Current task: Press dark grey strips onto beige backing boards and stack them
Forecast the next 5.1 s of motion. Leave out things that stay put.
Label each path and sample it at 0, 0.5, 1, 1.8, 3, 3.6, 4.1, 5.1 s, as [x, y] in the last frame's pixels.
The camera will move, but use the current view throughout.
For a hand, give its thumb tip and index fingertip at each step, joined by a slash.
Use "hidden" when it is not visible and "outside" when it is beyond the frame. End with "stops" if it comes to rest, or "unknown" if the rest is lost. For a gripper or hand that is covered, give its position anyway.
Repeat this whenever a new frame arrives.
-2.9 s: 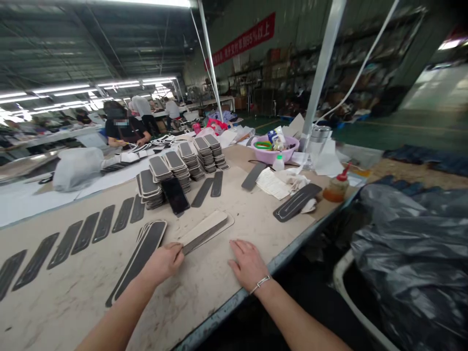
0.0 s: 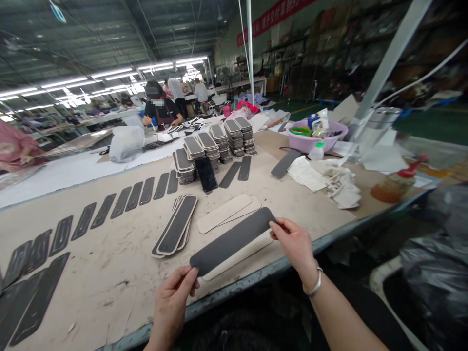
dark grey strip: [233, 241] [234, 250] [233, 249] [231, 251] [229, 250] stops
left hand: [198, 271]/[197, 277] [204, 267]/[201, 279] [203, 267]/[202, 278] [201, 267]/[199, 278] [201, 274]/[212, 264] [201, 275]/[212, 265] [204, 261]/[210, 253] [228, 243]/[232, 245]
right hand: [272, 223]/[271, 224] [270, 234]/[268, 238] [268, 235]/[271, 240] [267, 237]/[272, 243] [264, 235]/[268, 228] [235, 271]/[231, 246] [250, 253]/[249, 233] [251, 249]/[249, 232]

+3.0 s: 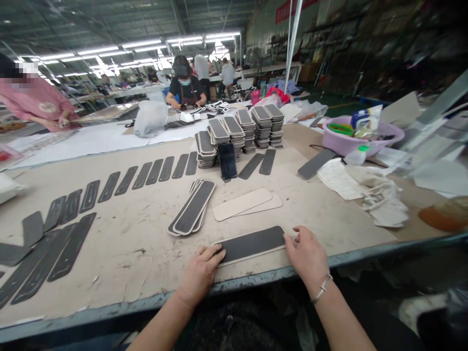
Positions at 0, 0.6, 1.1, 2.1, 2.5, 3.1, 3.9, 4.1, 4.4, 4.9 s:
left hand: [213, 259]/[225, 252] [213, 260]/[224, 252] [219, 248]/[225, 242] [243, 235]/[247, 238] [244, 235]/[247, 237] [244, 235]/[247, 239] [243, 234]/[245, 237] [252, 243]/[254, 233] [258, 267]/[261, 256] [217, 266]/[224, 262]
right hand: [285, 235]/[289, 229] [248, 264]/[247, 238] [266, 250]/[267, 230] [267, 246]/[267, 229] [261, 235]/[259, 233] [260, 234]/[261, 237] [262, 257]/[263, 232] [272, 253]/[274, 229] [275, 252]/[275, 231] [283, 249]/[280, 244]

